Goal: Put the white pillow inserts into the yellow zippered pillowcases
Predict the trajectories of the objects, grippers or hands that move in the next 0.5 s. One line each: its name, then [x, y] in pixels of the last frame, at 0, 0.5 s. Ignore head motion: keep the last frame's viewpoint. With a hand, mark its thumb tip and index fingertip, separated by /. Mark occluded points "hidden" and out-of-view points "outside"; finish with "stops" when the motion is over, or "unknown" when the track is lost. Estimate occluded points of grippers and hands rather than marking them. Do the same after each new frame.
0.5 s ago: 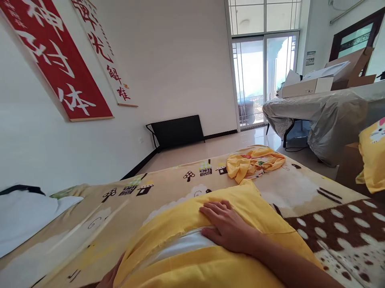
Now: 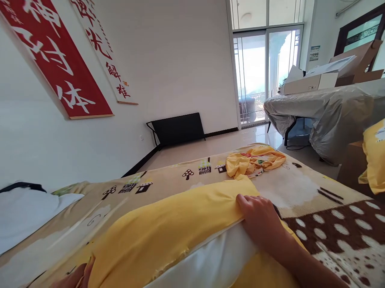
yellow zippered pillowcase: [192, 236] [201, 235]
white pillow insert: [208, 260] [192, 242]
right hand: [248, 210]/[240, 211] [236, 211]/[230, 213]

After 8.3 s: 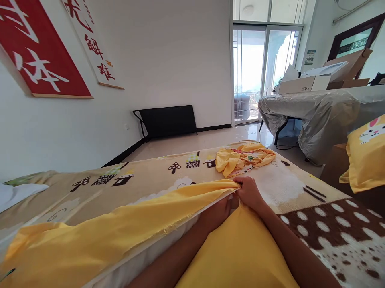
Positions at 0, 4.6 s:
white pillow insert: [144, 258] [181, 232]
left hand: [233, 197]/[237, 191] [226, 239]/[251, 238]
right hand: [237, 190]/[228, 188] [243, 177]/[240, 183]

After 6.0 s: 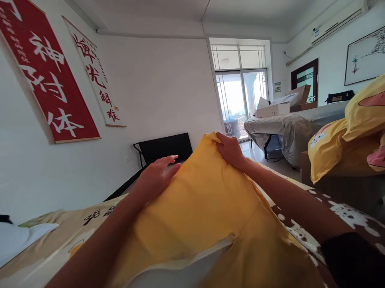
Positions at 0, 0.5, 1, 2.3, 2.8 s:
yellow zippered pillowcase: [205, 220] [183, 217] [134, 228] [146, 205] [165, 192]
white pillow insert: [180, 274] [172, 283] [157, 280] [146, 249] [182, 232]
left hand: [180, 166]/[180, 161] [147, 187]/[128, 208] [124, 176]/[117, 171] [177, 132]/[170, 142] [194, 115]/[184, 127]
right hand: [218, 143]/[218, 145] [206, 115]/[211, 124] [190, 141]/[199, 147] [215, 206]/[213, 209] [223, 201]/[220, 198]

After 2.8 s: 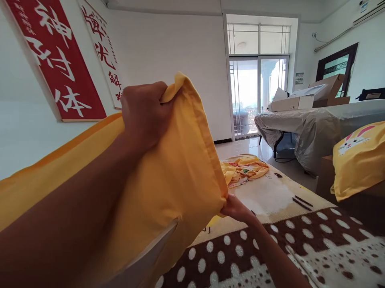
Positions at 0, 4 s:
yellow zippered pillowcase: [132, 200] [106, 231]
white pillow insert: [144, 266] [130, 272]
left hand: [180, 91]/[163, 110] [217, 277]/[222, 250]
right hand: [218, 209]/[214, 204] [216, 229]/[218, 219]

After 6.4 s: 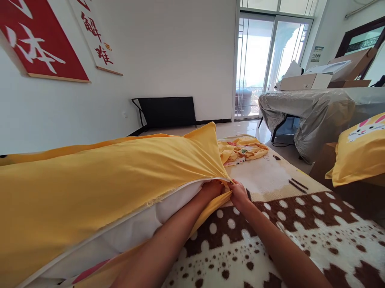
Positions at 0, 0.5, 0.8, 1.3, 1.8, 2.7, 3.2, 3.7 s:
yellow zippered pillowcase: [111, 192] [117, 187] [117, 187] [112, 187] [117, 188] [123, 181] [122, 180] [128, 182]
white pillow insert: [126, 236] [134, 229] [130, 230] [126, 226] [129, 229] [132, 224] hidden hidden
left hand: [227, 188]/[226, 183] [222, 193]/[228, 193] [223, 193]/[228, 195] [225, 188]/[229, 187] [225, 183]/[227, 179] [225, 186]/[226, 187] unknown
right hand: [226, 183]/[224, 181] [232, 192]/[230, 190] [231, 189]/[228, 187] [224, 186]/[223, 184] [227, 183]/[226, 182] [224, 184]/[224, 185] [224, 185]/[225, 188] [222, 184]/[220, 185]

